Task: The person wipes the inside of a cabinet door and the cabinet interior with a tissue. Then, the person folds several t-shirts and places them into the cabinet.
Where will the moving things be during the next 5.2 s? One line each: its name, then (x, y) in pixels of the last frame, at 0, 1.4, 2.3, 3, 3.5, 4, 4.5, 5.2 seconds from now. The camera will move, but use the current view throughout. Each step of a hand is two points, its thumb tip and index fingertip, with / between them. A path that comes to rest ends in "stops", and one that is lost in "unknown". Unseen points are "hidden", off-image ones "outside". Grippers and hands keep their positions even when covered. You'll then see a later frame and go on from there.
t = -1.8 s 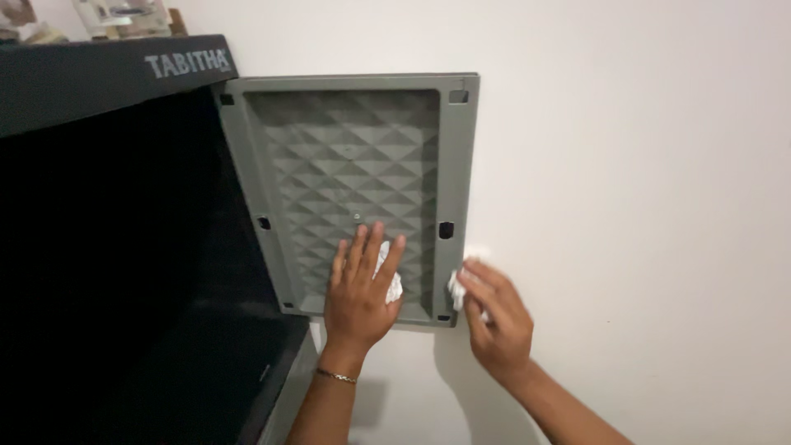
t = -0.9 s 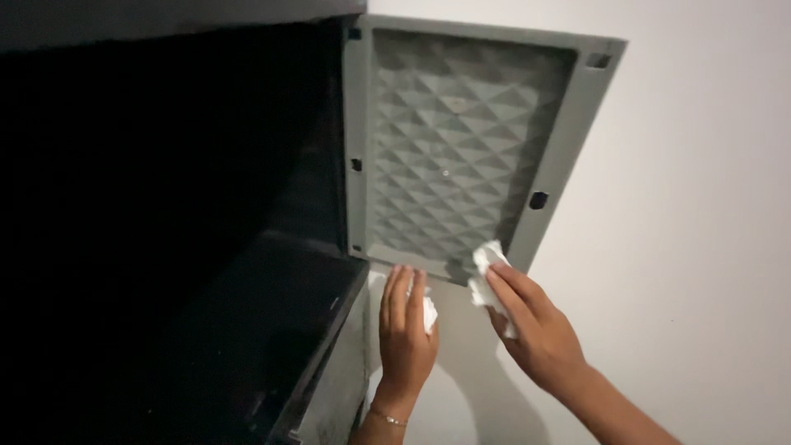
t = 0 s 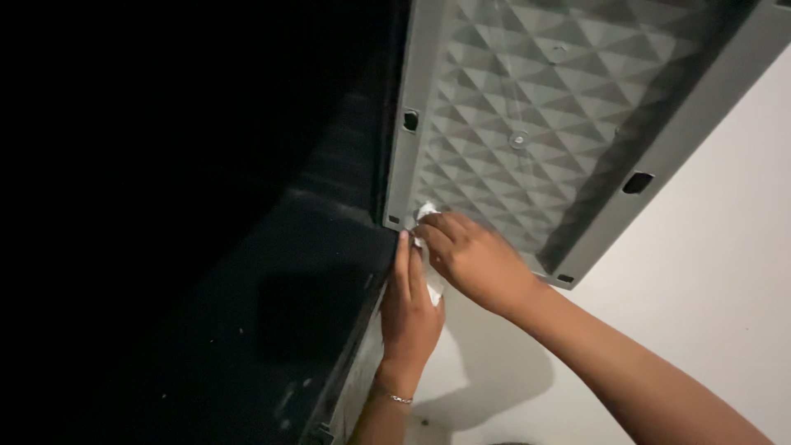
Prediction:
crumpled white tissue: (434, 292) (429, 290) (433, 294) (437, 306) (437, 300) (437, 300) (432, 302) (433, 316)
crumpled white tissue: (425, 216) (528, 249) (536, 247) (424, 219) (543, 252) (507, 254) (478, 247) (456, 240)
left hand: (430, 286)/(413, 244) (432, 291)/(412, 243) (436, 295)/(412, 243) (437, 295)/(415, 252) (438, 298)/(414, 246) (435, 301)/(410, 251) (432, 298)/(406, 255) (437, 302)/(433, 287)
right hand: (438, 259)/(421, 230) (547, 300)/(517, 265) (546, 295)/(524, 268) (424, 266)/(420, 250) (535, 297)/(528, 283) (522, 306)/(507, 288) (496, 292)/(469, 272) (468, 293)/(449, 275)

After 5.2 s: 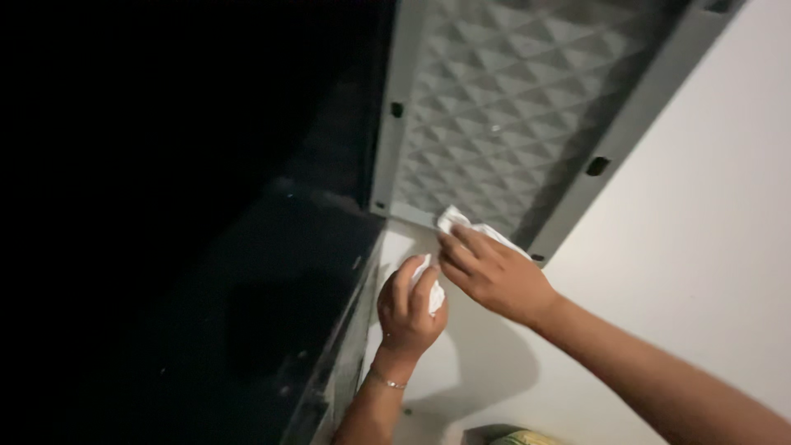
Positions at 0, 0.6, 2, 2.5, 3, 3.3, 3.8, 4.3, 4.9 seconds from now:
gray diamond-pattern cabinet door: (513, 105) (528, 101) (471, 55) (487, 52) (553, 20) (545, 6) outside (549, 4) (542, 13)
crumpled white tissue: (433, 292) (583, 260) (508, 287) (519, 284) (702, 9) outside outside outside outside
crumpled white tissue: (454, 221) (608, 331) (610, 307) (608, 328) (580, 232) (605, 220) (590, 171) (585, 191) (568, 223)
left hand: (436, 279)/(433, 264) (606, 259)/(572, 210) (523, 272)/(466, 215) (531, 276)/(470, 208) outside outside outside outside outside
right hand: (464, 270)/(447, 254) (611, 350)/(606, 331) (605, 314)/(603, 283) (607, 336)/(599, 308) (575, 236)/(562, 198) (561, 254)/(596, 147) (509, 200)/(639, 56) (558, 216)/(600, 131) (562, 251)/(573, 223)

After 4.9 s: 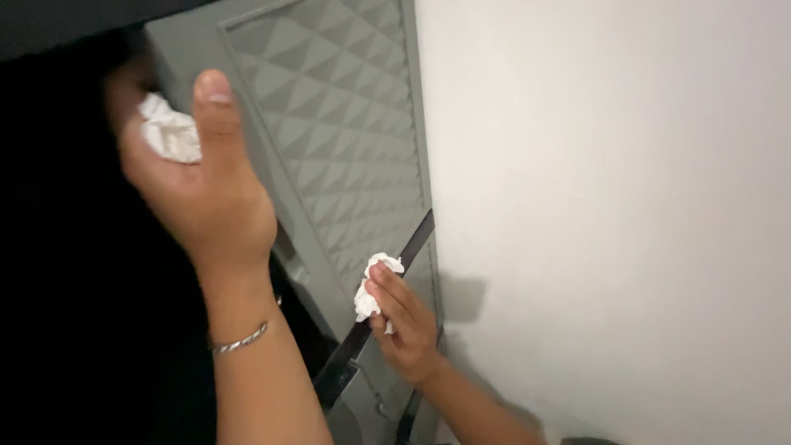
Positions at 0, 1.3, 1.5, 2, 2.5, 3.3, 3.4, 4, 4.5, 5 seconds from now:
gray diamond-pattern cabinet door: (324, 148) (336, 144) (339, 141) (327, 142) (326, 142) (306, 156) (307, 162) (313, 159) (301, 160) (307, 155)
crumpled white tissue: (171, 130) (186, 134) (195, 138) (186, 139) (185, 144) (167, 158) (170, 162) (165, 156) (152, 148) (191, 128)
crumpled white tissue: (374, 284) (432, 223) (405, 256) (421, 222) (409, 154) (379, 131) (386, 167) (390, 253) (354, 317) (344, 327)
left hand: (220, 94)/(204, 95) (234, 112)/(189, 86) (238, 108)/(198, 83) (233, 108)/(187, 85) (233, 106)/(195, 94) (213, 113)/(169, 97) (214, 118)/(171, 106) (214, 115)/(166, 88) (202, 104)/(182, 96) (234, 101)/(227, 100)
right hand: (376, 306)/(373, 285) (431, 232)/(431, 212) (402, 272)/(400, 252) (421, 229)/(420, 207) (414, 159)/(416, 132) (387, 140)/(381, 106) (394, 174)/(389, 143) (393, 262)/(389, 236) (363, 321)/(352, 300) (352, 324)/(343, 315)

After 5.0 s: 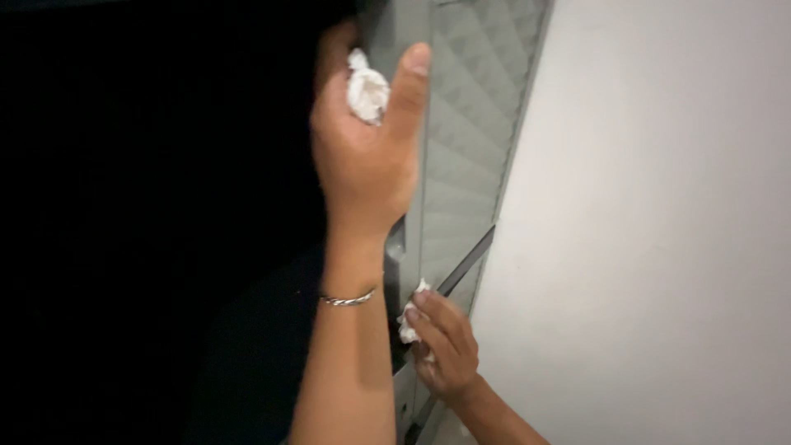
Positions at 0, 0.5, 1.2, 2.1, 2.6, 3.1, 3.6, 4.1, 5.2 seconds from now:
gray diamond-pattern cabinet door: (455, 142) (454, 128) (422, 135) stops
crumpled white tissue: (367, 90) (381, 90) (362, 300) (367, 297) (368, 294) (345, 305) (328, 342) (312, 379) outside
crumpled white tissue: (412, 316) (418, 281) (380, 271) (393, 175) (398, 196) (370, 250) hidden hidden outside
left hand: (423, 74)/(400, 73) (430, 69)/(397, 33) (365, 293)/(346, 234) (368, 293)/(352, 235) (372, 295)/(353, 230) (347, 313)/(328, 250) (375, 292)/(364, 276) (319, 388)/(305, 349) outside
right hand: (418, 316)/(416, 305) (424, 281)/(415, 264) (386, 277)/(374, 259) (402, 194)/(392, 174) (402, 209)/(397, 194) (357, 280)/(354, 274) (325, 343)/(322, 334) (334, 382)/(330, 369) outside

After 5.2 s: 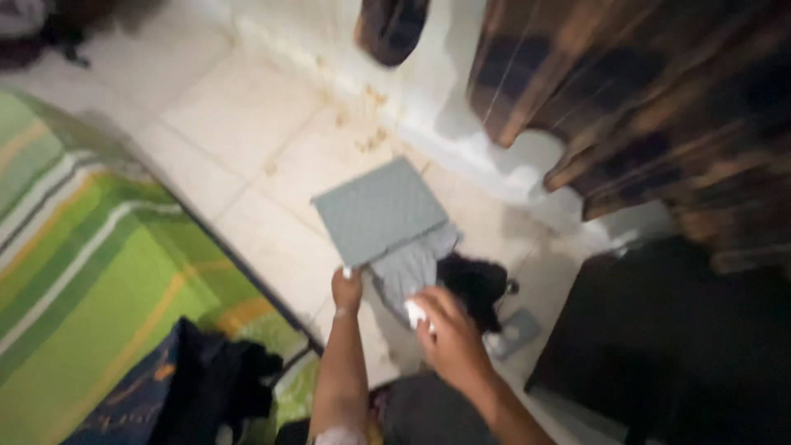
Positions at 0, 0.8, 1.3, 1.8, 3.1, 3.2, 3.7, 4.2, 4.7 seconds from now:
gray diamond-pattern cabinet door: (378, 213) (390, 225) outside hidden hidden hidden hidden hidden hidden
crumpled white tissue: (347, 271) (361, 255) outside outside hidden hidden hidden hidden hidden
crumpled white tissue: (418, 314) (477, 375) outside outside hidden hidden hidden hidden hidden
left hand: (357, 270)/(349, 268) (375, 258)/(371, 268) outside unknown
right hand: (420, 321)/(412, 299) (479, 385)/(465, 357) outside outside unknown

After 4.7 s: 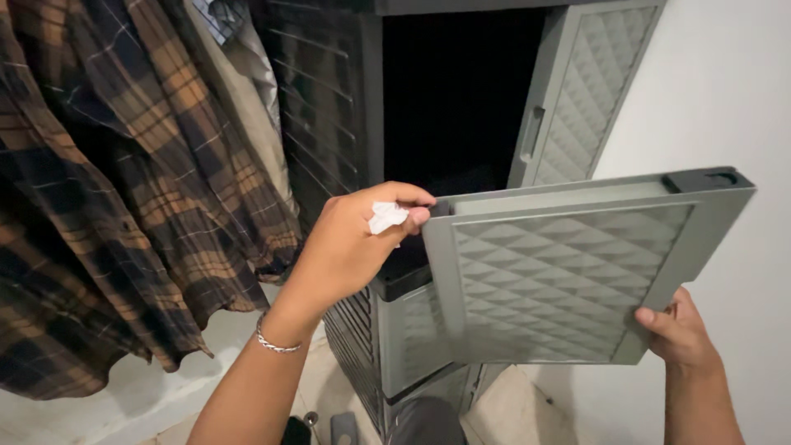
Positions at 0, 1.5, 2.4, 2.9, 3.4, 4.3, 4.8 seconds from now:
gray diamond-pattern cabinet door: (562, 274) (516, 191) (526, 174) (519, 177) (523, 184) (521, 199) (331, 205)
crumpled white tissue: (387, 218) (376, 155) (353, 189) (365, 296) (365, 297) (342, 308) (277, 365)
left hand: (425, 218)/(429, 202) (411, 150)/(375, 95) (389, 196)/(369, 146) (388, 304)/(380, 244) (376, 301)/(381, 247) (375, 302)/(367, 263) (315, 338)/(302, 305)
right hand: (644, 312)/(625, 274) (601, 235)/(585, 212) (608, 227)/(592, 209) (603, 239)/(590, 220) (609, 246)/(598, 218) (592, 320)/(586, 283) (358, 431)/(378, 344)

